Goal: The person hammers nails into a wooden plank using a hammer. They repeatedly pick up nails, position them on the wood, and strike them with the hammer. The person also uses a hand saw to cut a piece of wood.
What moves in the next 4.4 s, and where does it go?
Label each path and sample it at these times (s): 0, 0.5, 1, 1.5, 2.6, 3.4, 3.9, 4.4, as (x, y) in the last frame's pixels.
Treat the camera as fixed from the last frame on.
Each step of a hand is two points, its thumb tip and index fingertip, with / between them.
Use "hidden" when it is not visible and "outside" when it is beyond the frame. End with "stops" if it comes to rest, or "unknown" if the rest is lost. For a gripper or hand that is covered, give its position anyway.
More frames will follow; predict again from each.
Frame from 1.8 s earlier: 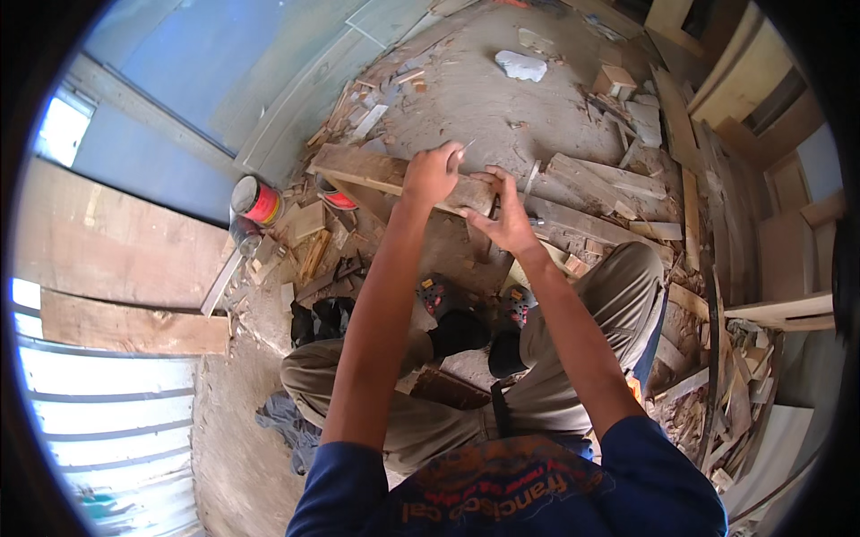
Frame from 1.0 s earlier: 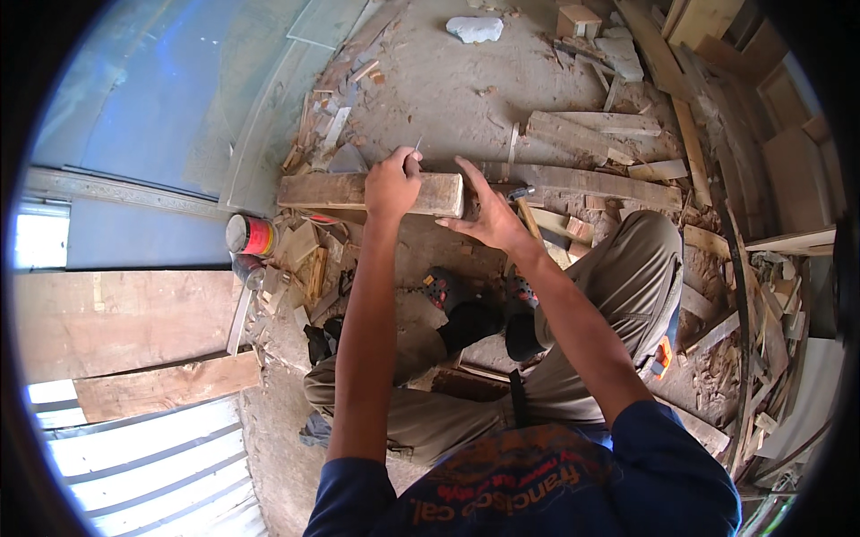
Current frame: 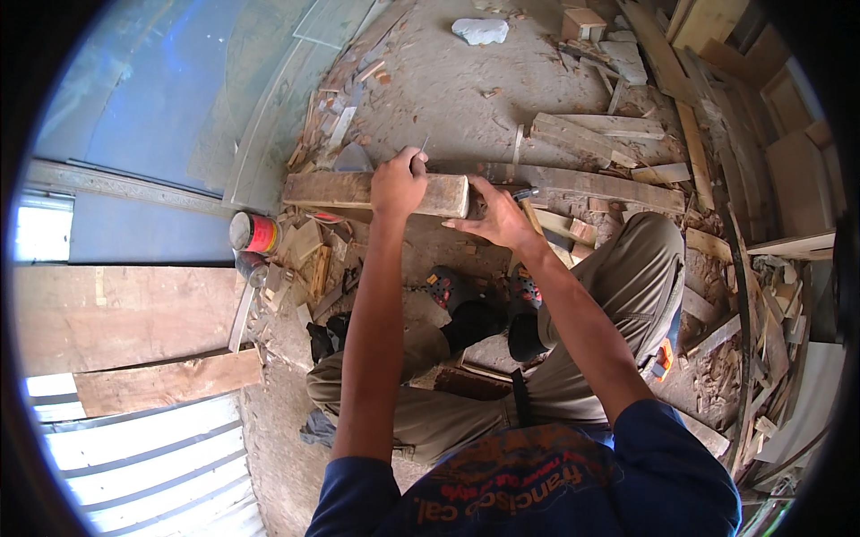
thin steel nail: (425, 144) (430, 144) (435, 146) (435, 140) (440, 142) (444, 130) (430, 130) (445, 146)
left hand: (419, 157)/(422, 156) (424, 154)/(427, 153) (436, 151)/(437, 151) (434, 152)/(432, 152) (438, 153)/(435, 151) (441, 140)/(439, 139) (430, 128)/(433, 128) (450, 156)/(447, 148)
right hand: (455, 223)/(467, 177) (454, 222)/(452, 174) (455, 224)/(451, 175) (453, 221)/(466, 173) (452, 219)/(467, 175) (465, 165)/(462, 163) stops

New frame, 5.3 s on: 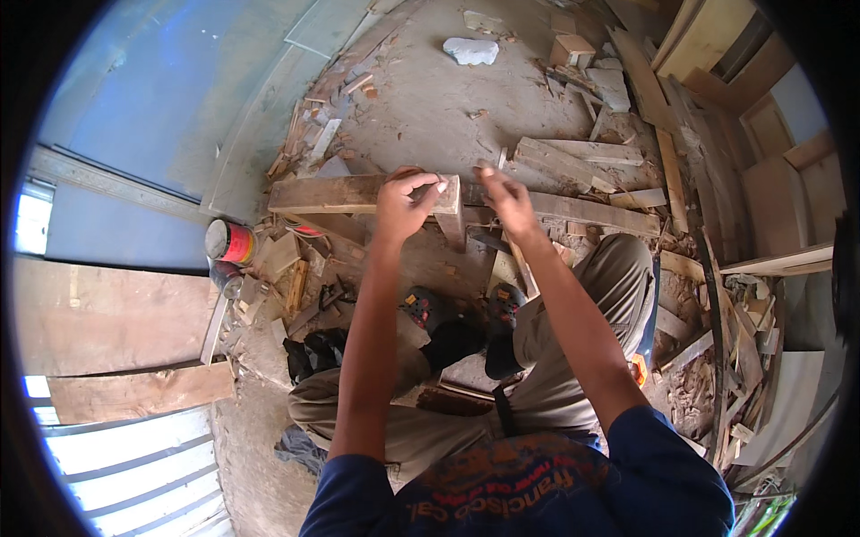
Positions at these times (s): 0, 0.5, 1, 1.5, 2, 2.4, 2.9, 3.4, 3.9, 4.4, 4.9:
claw hammer with wooden handle: (517, 254) (515, 241) (518, 239) (507, 166) (470, 191) (471, 169) (472, 196) (484, 162) (476, 180) (469, 198) (473, 152)
right hand: (483, 174)/(482, 171) (518, 279)/(534, 267) (519, 275)/(537, 265) (543, 221)/(538, 254) (531, 245)/(544, 263) (535, 232)/(548, 248) (532, 239)/(542, 250) (535, 238)/(545, 252) (534, 234)/(548, 248) (528, 246)/(545, 254) (539, 219)/(553, 236)

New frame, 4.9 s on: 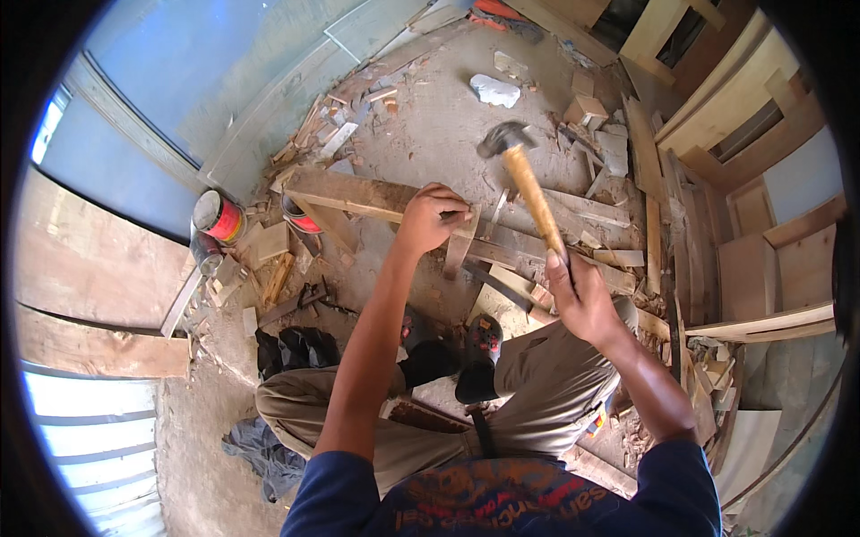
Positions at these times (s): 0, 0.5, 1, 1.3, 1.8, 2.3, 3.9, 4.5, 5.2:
claw hammer with wooden handle: (529, 191) (515, 226) (516, 227) (531, 233) (505, 183) (478, 185) (471, 190) (516, 216) (547, 205)
left hand: (468, 220)/(466, 213) (470, 219)/(470, 212) (452, 188)/(440, 196) (455, 187)/(442, 199) (450, 189)/(434, 200) (440, 190)/(427, 201) (438, 192)/(424, 204) (447, 190)/(433, 205) (451, 189)/(437, 206)
right hand: (550, 258)/(556, 276) (543, 272)/(553, 290) (539, 281)/(546, 299) (531, 276)/(530, 296) (462, 240)/(489, 220) (451, 243)/(468, 216) (449, 249)/(466, 220) (529, 262)/(531, 271) (566, 257)/(564, 278)

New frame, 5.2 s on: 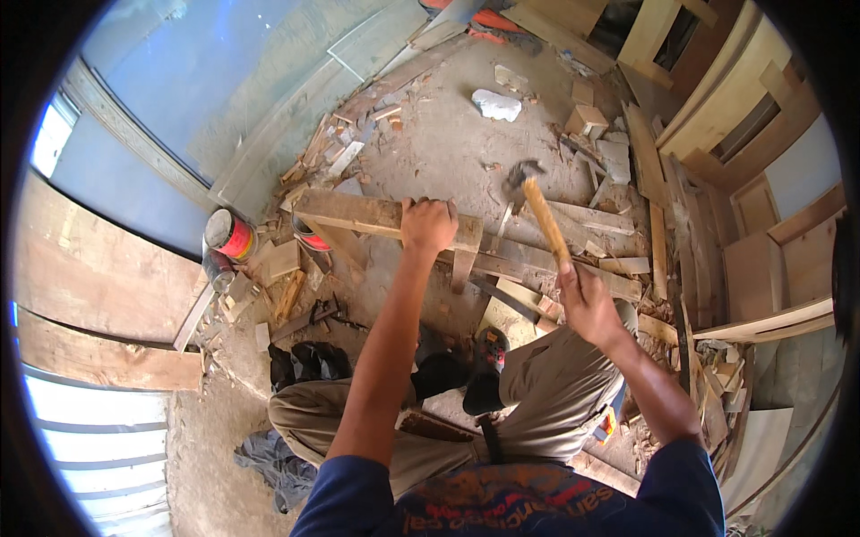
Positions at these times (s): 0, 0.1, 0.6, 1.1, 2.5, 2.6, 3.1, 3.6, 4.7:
claw hammer with wooden handle: (543, 215) (532, 207) (639, 163) (514, 239) (543, 232) (547, 210) (704, 164) (517, 246) (773, 208)
left hand: (450, 202)/(438, 220) (447, 203)/(437, 217) (440, 209)/(440, 200) (448, 201)/(447, 197) (442, 210)/(441, 203) (442, 209)/(440, 202) (444, 208)/(443, 204) (446, 210)/(447, 202) (436, 214)/(437, 207)
right hand: (563, 264)/(563, 285) (557, 263)/(558, 283) (592, 236)/(577, 243) (548, 279)/(554, 288) (555, 289)/(562, 300) (557, 275)/(561, 293) (612, 232)/(584, 250) (538, 293)/(545, 314) (690, 250)/(640, 252)

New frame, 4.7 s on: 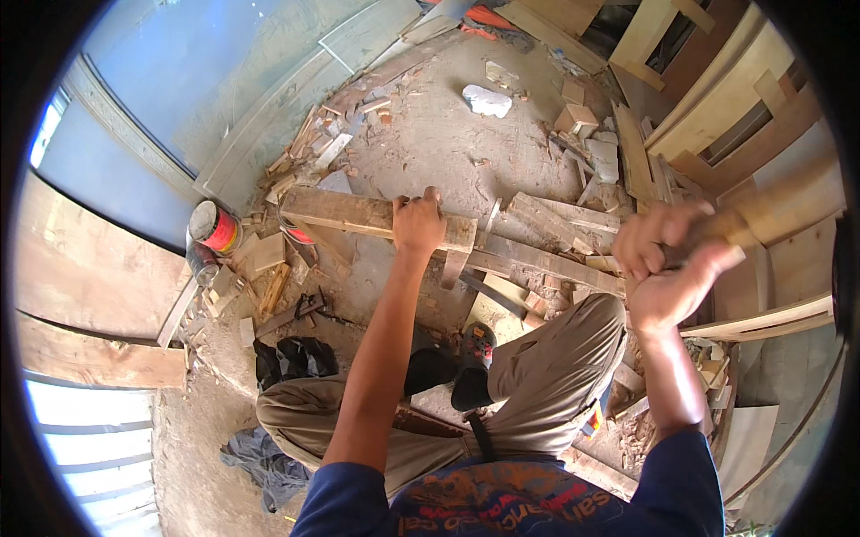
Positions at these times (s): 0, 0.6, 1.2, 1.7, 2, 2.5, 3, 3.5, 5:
claw hammer with wooden handle: (773, 215) (512, 255) (554, 220) (527, 239) (515, 284) (495, 313) stops
left hand: (433, 207)/(434, 200) (443, 204)/(446, 195) (440, 208)/(439, 197) (444, 196)/(444, 190) (444, 218)/(442, 198) (409, 233)/(405, 209) (303, 356)/(302, 360) (327, 350)/(324, 348) (311, 315)/(309, 310)
right hand: (693, 250)/(644, 250) (539, 289)/(540, 312) (551, 279)/(545, 297) (538, 282)/(536, 309) (513, 306)/(519, 319) (440, 241)/(450, 206) (442, 248)/(435, 217) (446, 256)/(439, 224) (449, 239)/(455, 196)

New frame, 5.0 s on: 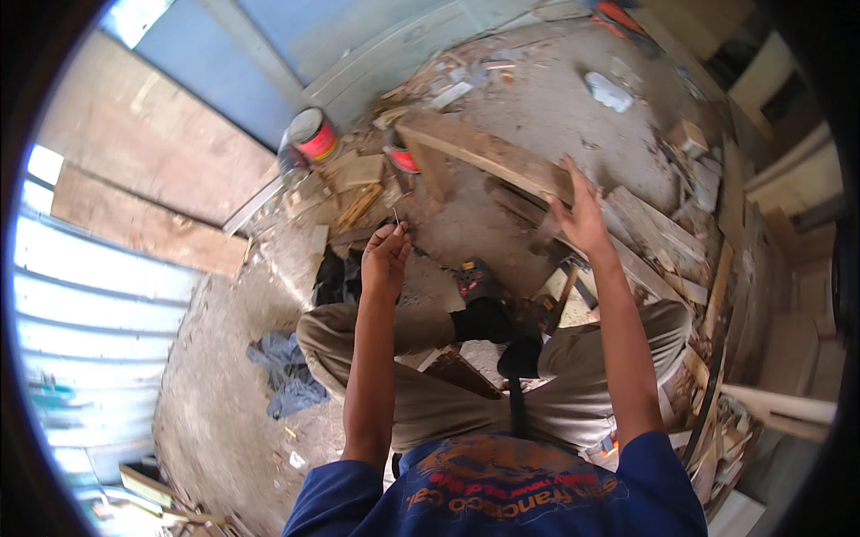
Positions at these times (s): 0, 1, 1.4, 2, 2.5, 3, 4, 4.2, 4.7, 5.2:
claw hammer with wooden handle: (566, 290) (566, 290) (566, 290) (570, 282) (571, 282) (649, 189) (625, 206) (632, 201) (644, 202) (643, 167)
thick wooden beam: (486, 153) (505, 148) (501, 147) (505, 147) (503, 146) (498, 146) (501, 146) (504, 148) (504, 149) (496, 146)
thin steel nail: (396, 217) (561, 174) (558, 173) (563, 180) (564, 182) stops
left hand: (395, 229)/(394, 224) (572, 176)/(569, 173) (568, 177)/(566, 173) (569, 182)/(566, 174) (570, 182)/(570, 174) (571, 187)/(572, 180) (572, 188)/(572, 182) (573, 189)/(574, 183) (561, 161)/(564, 149) (555, 148)/(538, 155)
right hand: (550, 197)/(567, 158) (552, 200)/(572, 169) (553, 199)/(572, 169) (548, 295)/(569, 302) (549, 292)/(561, 302) (640, 249)/(635, 261) (628, 253)/(630, 264) (628, 254)/(631, 261) (633, 255)/(633, 271) (648, 242)/(624, 248)

